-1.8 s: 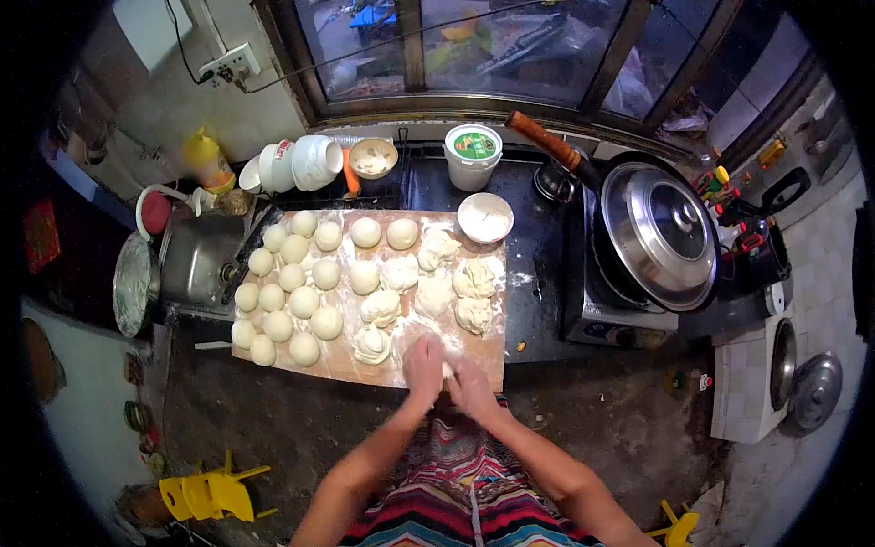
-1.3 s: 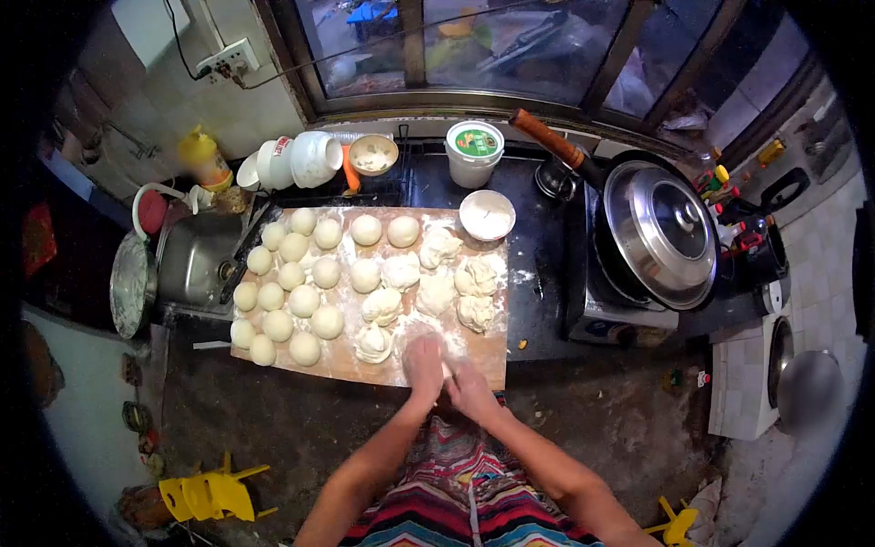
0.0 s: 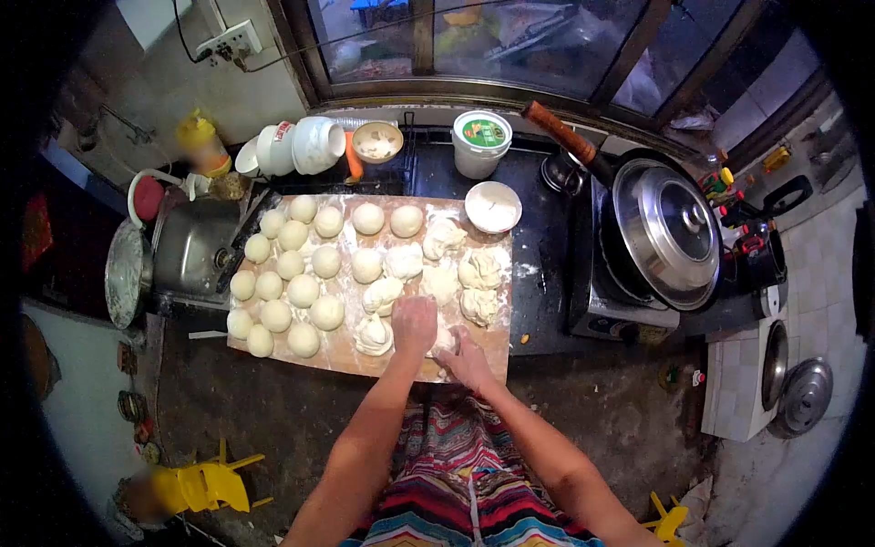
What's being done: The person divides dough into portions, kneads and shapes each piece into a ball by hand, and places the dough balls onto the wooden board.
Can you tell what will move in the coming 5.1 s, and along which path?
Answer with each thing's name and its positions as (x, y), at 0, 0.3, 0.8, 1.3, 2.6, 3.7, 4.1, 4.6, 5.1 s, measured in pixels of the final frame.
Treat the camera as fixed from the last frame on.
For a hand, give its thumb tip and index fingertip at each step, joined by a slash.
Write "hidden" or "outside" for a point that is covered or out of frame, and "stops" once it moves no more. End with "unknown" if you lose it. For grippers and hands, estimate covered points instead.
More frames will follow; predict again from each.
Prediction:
white dough piece: (440, 341) (445, 373) (437, 354) (450, 365) (343, 351) stops
white dough piece: (373, 335) (373, 335) (373, 335) (373, 335) (427, 363) (447, 347) (437, 345) (428, 344) (433, 356)
white dough piece: (381, 295) (381, 295) (381, 295) (381, 295) (381, 295) (381, 295) (381, 295) (402, 317) (421, 342)
left hand: (434, 305)/(427, 309) (438, 343)/(433, 347) (428, 329)/(423, 330) (446, 361)/(436, 338) (405, 358)/(399, 353) (432, 323)/(429, 326) (432, 306)/(426, 311) (409, 333)/(393, 310) (433, 352)/(431, 339)
right hand: (441, 353)/(454, 332) (443, 382)/(446, 355) (445, 366)/(440, 343) (456, 366)/(456, 345) (447, 373)/(435, 351) (444, 353)/(452, 328) (442, 353)/(447, 330) (453, 337)/(460, 314) (439, 337)/(434, 330)

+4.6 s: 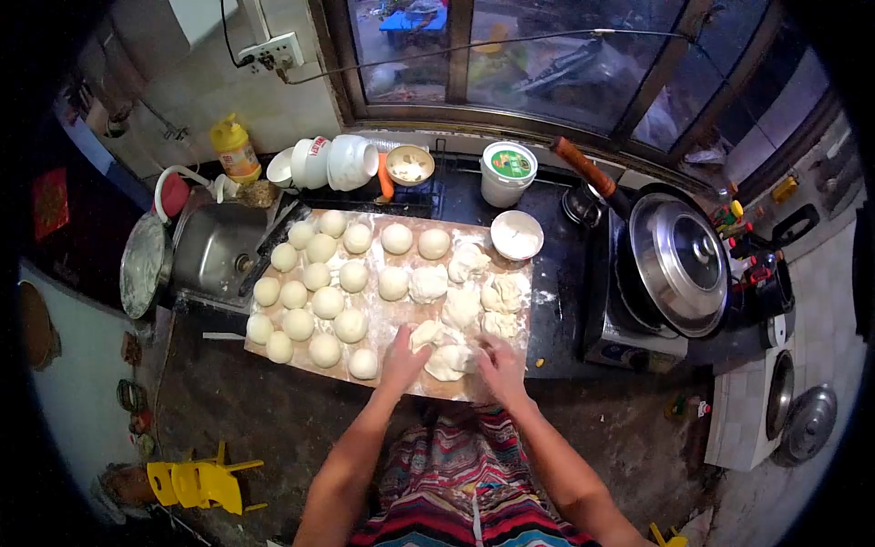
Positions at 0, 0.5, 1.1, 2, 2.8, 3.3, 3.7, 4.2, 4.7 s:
white dough piece: (448, 362) (453, 373) (447, 362) (462, 364) (463, 386) (462, 388) (470, 372) stops
white dough piece: (425, 335) (443, 359) (417, 311) (405, 316) stops
left hand: (431, 350)/(417, 328) (455, 369)/(453, 356) (429, 328)/(404, 306) (462, 327)/(451, 336) (453, 357)/(448, 362) (448, 358)/(444, 363) (460, 349)/(456, 352) stops
right hand: (474, 355)/(481, 335) (462, 354)/(457, 348) (465, 363)/(467, 352) (469, 372)/(476, 355) (466, 391)/(472, 372) (461, 394)/(464, 373) (466, 382)/(474, 356) stops

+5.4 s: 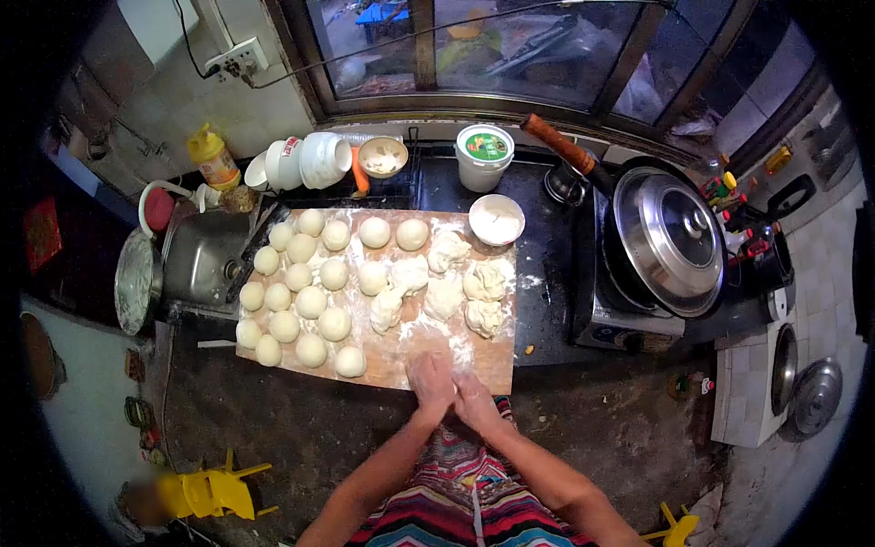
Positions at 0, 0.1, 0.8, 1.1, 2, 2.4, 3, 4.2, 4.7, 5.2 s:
white dough piece: (453, 384) (448, 366) (450, 357) (454, 364) (458, 379) (464, 372) (464, 388) (466, 356) (452, 352) (439, 353)
left hand: (438, 358)/(434, 362) (435, 335)/(429, 337) (435, 332)/(424, 318) (439, 339)/(427, 324) (447, 359)/(435, 343) (452, 357)/(444, 337) (453, 361)/(440, 345) (447, 329)/(430, 312) (435, 336)/(421, 320) (443, 363)/(429, 340)
right hand: (451, 389)/(452, 368) (454, 376)/(461, 352) (451, 369)/(462, 349) (456, 376)/(464, 350) (454, 395)/(455, 370) (460, 378)/(467, 351) (460, 397)/(463, 371) (463, 365)/(477, 345) (458, 371)/(464, 347) (468, 363)/(472, 346)

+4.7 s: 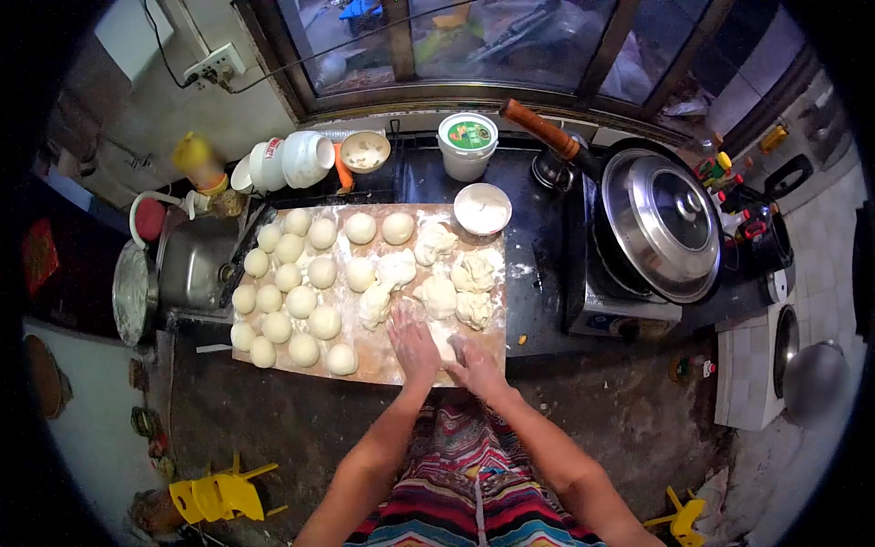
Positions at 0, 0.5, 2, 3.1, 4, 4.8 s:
white dough piece: (443, 346) (430, 348) (365, 324) stops
white dough piece: (375, 305) (375, 305) (423, 355) (433, 340) (450, 371) (438, 342)
left hand: (425, 330)/(411, 314) (433, 357)/(418, 334) (412, 382)/(399, 364) (413, 305)/(412, 315) (422, 346)/(425, 350) (423, 312)/(418, 319)
right hand: (449, 365)/(454, 340) (459, 356)/(463, 339) (427, 351)/(433, 342) (457, 347)/(453, 330) (456, 372)/(449, 350) (448, 354)/(453, 333)

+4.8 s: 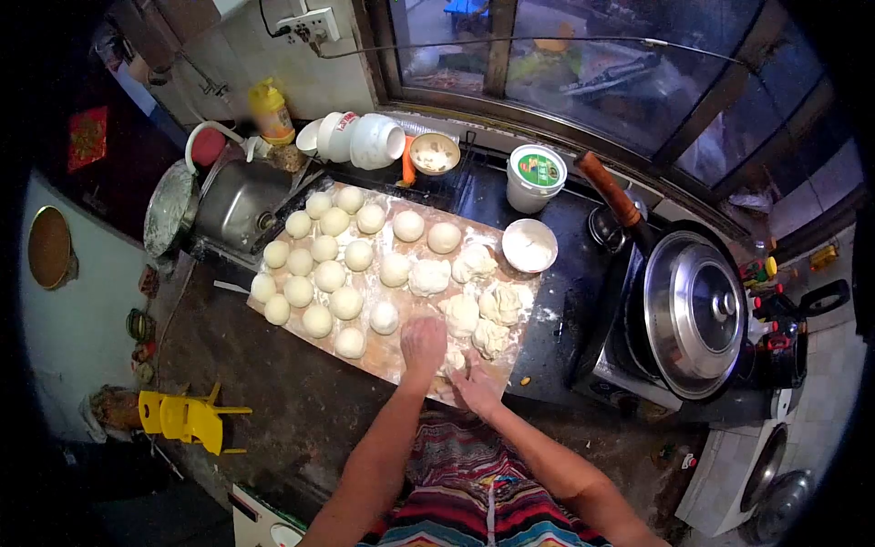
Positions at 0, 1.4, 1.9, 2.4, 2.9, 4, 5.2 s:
white dough piece: (447, 357) (447, 373) (443, 359) (443, 359) (449, 358) (461, 372) (461, 389)
left hand: (442, 325)/(436, 330) (433, 347)/(428, 330) (412, 369)/(409, 366) (398, 372)/(401, 367) (432, 334)/(435, 334) (449, 360)/(445, 348) (445, 365)/(441, 353)
right hand: (452, 371)/(463, 353) (456, 379)/(451, 356) (505, 267)/(511, 254) (521, 251)/(520, 241) (449, 371)/(449, 342) (457, 381)/(458, 354) (460, 399)/(461, 373)

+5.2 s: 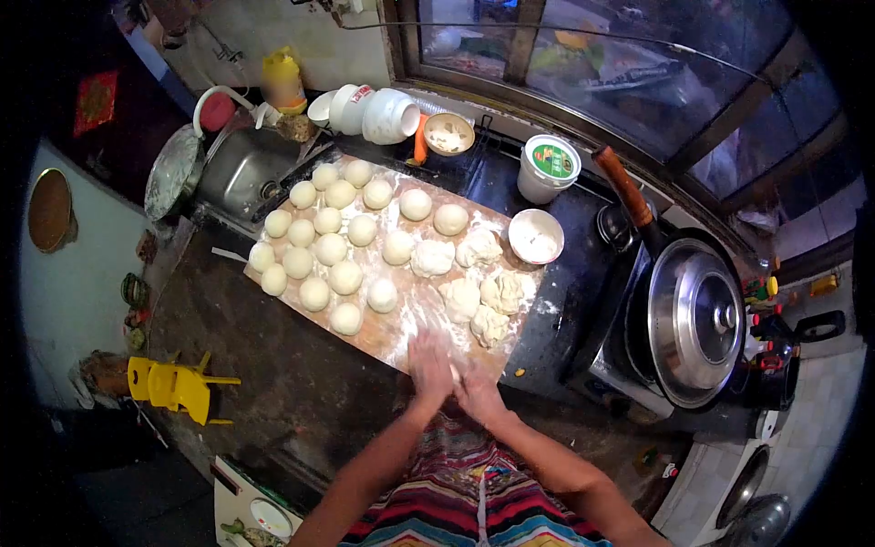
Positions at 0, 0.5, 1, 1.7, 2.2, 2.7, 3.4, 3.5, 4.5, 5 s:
white dough piece: (455, 375) (456, 378) (456, 376) (456, 351) (456, 346) (454, 351) (443, 353) (440, 352) (440, 265) (435, 268)
white dough piece: (433, 257) (433, 257) (433, 257) (433, 257) (433, 257) (433, 257) (433, 257) (433, 257) (466, 362) (451, 356)
left hand: (441, 349)/(438, 337) (440, 343)/(433, 328) (442, 351)/(436, 336) (440, 316)/(433, 300) (443, 320)/(436, 311) (436, 325)/(427, 311) (442, 353)/(438, 338) (451, 355)/(444, 337) (447, 274)/(436, 253) (457, 312)/(451, 318)
right hand: (454, 385)/(457, 358) (456, 383)/(458, 354) (457, 388)/(459, 358) (455, 365)/(467, 338) (453, 362)/(468, 336) (456, 359)/(456, 333) (484, 345)/(474, 340) (492, 346)/(484, 342) (470, 365)/(477, 346) (463, 371)/(471, 349)

